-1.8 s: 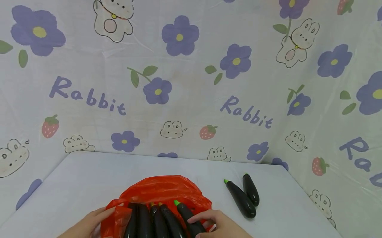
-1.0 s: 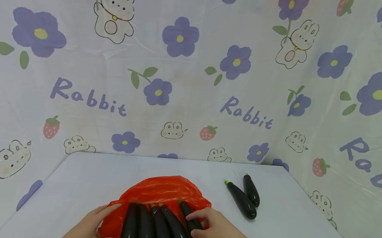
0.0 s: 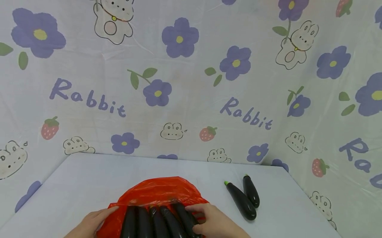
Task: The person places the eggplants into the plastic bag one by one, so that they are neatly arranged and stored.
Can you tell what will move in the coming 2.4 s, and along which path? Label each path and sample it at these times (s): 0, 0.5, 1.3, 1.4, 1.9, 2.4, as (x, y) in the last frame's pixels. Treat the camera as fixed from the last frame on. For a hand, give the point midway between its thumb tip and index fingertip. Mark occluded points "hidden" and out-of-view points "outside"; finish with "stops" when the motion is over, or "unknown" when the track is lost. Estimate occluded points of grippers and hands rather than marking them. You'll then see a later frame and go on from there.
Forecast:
right hand: (190, 209) (190, 210) (194, 212) (198, 210) (224, 187) (246, 180)

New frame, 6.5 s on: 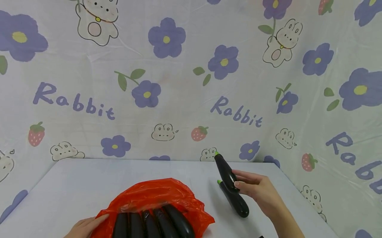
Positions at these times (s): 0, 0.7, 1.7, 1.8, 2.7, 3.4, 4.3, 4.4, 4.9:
dark purple eggplant: (227, 173) (213, 179) (152, 228) (151, 228) (145, 223) stops
right hand: (233, 171) (221, 177) (172, 220) (170, 220) (155, 212) (166, 207) (217, 178) (220, 178) (235, 176)

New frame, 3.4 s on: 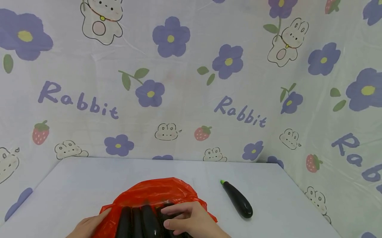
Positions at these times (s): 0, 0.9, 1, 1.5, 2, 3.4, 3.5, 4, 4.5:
dark purple eggplant: (238, 200) (238, 200) (238, 200) (238, 200) (238, 200) (235, 195) (234, 193) (218, 190) (199, 211)
right hand: (170, 207) (220, 179) (224, 178) (238, 177) (237, 182) (233, 185) (232, 184) (219, 182) (201, 197)

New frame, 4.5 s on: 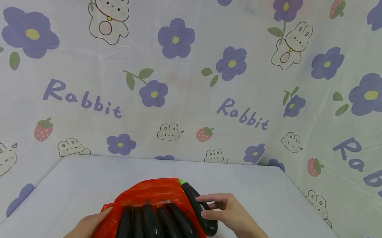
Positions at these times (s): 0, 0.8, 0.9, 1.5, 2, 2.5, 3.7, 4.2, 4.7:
dark purple eggplant: (199, 208) (179, 223) (178, 224) (175, 223) (174, 223) (172, 221) (165, 221) stops
right hand: (202, 196) (190, 215) (188, 216) (185, 216) (184, 217) (181, 216) (179, 212) (191, 202) (215, 199)

